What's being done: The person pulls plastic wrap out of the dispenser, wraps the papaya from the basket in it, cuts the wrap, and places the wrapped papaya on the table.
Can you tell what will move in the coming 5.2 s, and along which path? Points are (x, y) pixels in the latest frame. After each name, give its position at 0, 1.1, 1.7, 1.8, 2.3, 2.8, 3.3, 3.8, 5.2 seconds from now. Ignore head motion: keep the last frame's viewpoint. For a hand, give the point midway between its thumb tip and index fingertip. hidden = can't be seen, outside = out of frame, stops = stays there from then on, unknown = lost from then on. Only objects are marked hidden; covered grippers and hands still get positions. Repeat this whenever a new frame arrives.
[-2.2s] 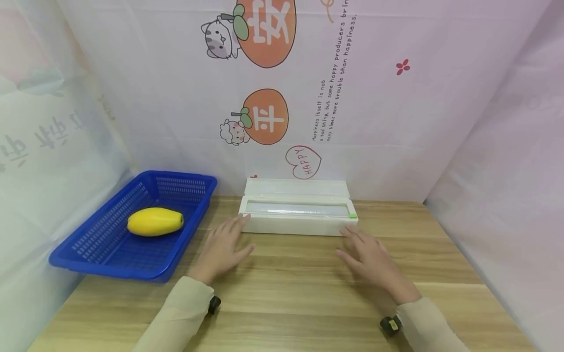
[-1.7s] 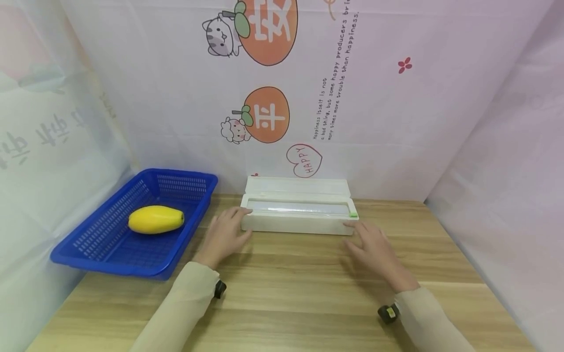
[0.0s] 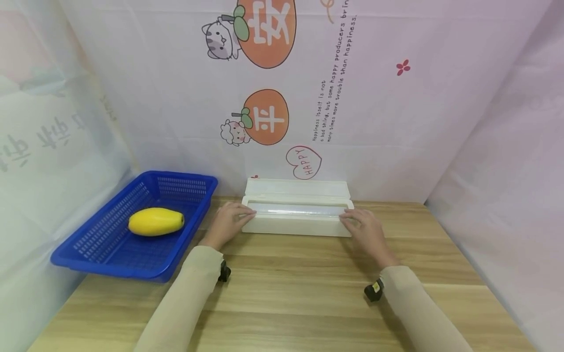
clear plastic wrap: (298, 213) (298, 210) (297, 208) (298, 208) (299, 205) (299, 203) (300, 199) (301, 196) (302, 189)
left hand: (260, 215) (259, 205) (259, 200) (259, 200) (259, 195) (258, 190) (258, 184) (258, 179) (256, 166)
right hand: (347, 219) (348, 210) (350, 206) (350, 205) (351, 202) (354, 197) (356, 192) (359, 187) (367, 174)

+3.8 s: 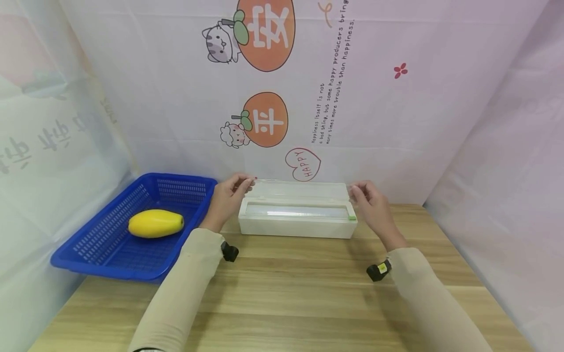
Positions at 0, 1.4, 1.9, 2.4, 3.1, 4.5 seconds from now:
clear plastic wrap: (300, 198) (301, 190) (301, 188) (301, 184) (303, 179) (305, 170)
left hand: (257, 180) (255, 168) (254, 162) (252, 155) (251, 146) (248, 127)
right hand: (358, 188) (366, 175) (368, 169) (370, 163) (374, 153) (382, 135)

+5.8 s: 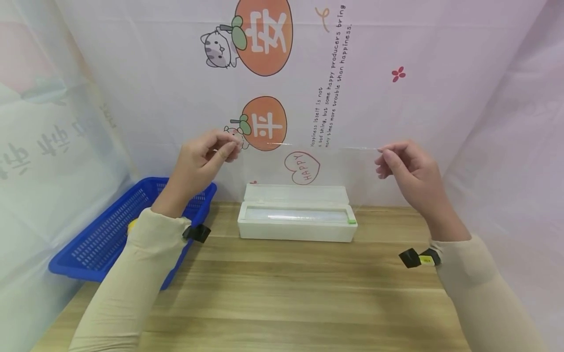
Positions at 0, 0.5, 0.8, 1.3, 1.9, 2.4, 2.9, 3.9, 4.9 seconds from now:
clear plastic wrap: (304, 180) (305, 191) (306, 201) (302, 229) (301, 248) (299, 264) (296, 274) stops
left hand: (241, 146) (242, 168) (243, 184) (246, 216) (250, 250) (249, 288) (249, 313) (250, 318) (253, 307)
right hand: (389, 156) (394, 173) (392, 188) (379, 223) (372, 257) (368, 287) (368, 323) (361, 324) (354, 305)

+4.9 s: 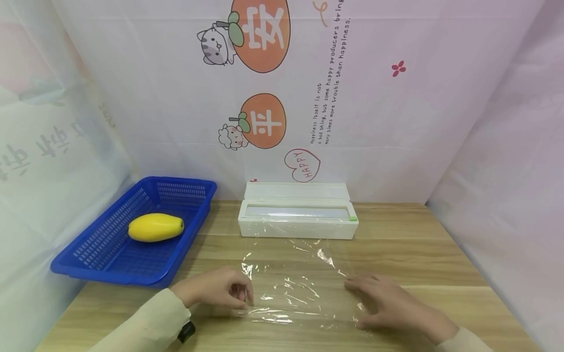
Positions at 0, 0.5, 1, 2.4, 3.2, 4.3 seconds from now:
yellow papaya: (156, 228) (156, 228) (156, 228) (157, 228) (158, 218) (219, 211)
left hand: (253, 305) (244, 270) (211, 219) (166, 224) (168, 210) (229, 208)

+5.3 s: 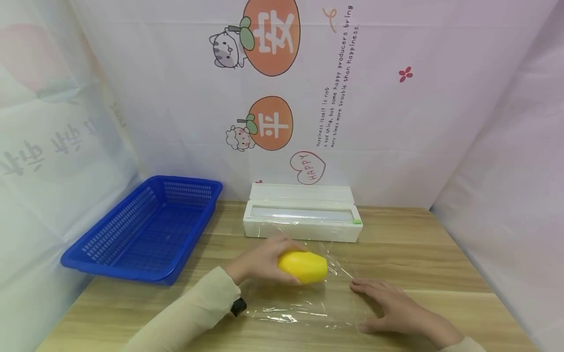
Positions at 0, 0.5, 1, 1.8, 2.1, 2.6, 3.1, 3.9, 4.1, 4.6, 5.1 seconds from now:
yellow papaya: (301, 268) (311, 281) (312, 284) (313, 287) (311, 291) (309, 288) stops
clear plastic wrap: (300, 287) (300, 287) (300, 287) (300, 287) (300, 287) (303, 278) (303, 278) (303, 272) (303, 270) (304, 266) (305, 264)
left hand: (309, 268) (322, 282) (323, 286) (322, 284) (313, 279) (278, 303) (262, 322) (261, 302) (262, 294) (270, 279) (282, 273)
right hand: (360, 305) (360, 305) (361, 306) (365, 314) (366, 330) (371, 338) (367, 336) (368, 318) (369, 312) (361, 297) (352, 285)

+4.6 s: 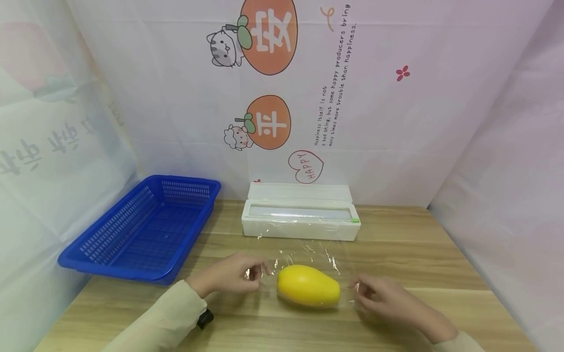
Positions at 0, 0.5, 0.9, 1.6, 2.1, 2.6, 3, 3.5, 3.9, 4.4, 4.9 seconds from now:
yellow papaya: (308, 286) (309, 284) (308, 275) (305, 261) (307, 269) (308, 270) (307, 265) (305, 263) (304, 261) (303, 263) (303, 256)
clear plastic wrap: (302, 264) (302, 263) (303, 257) (303, 250) (303, 254) (303, 253) (303, 250) (302, 247) (302, 245) stops
left hand: (268, 278) (280, 272) (282, 261) (281, 253) (286, 247) (311, 283) (305, 271) (303, 266) (301, 263) (299, 262) (299, 254)
right hand: (359, 295) (350, 283) (348, 271) (339, 263) (337, 264) (338, 264) (358, 253) (329, 270) (323, 265) (321, 265) (318, 257)

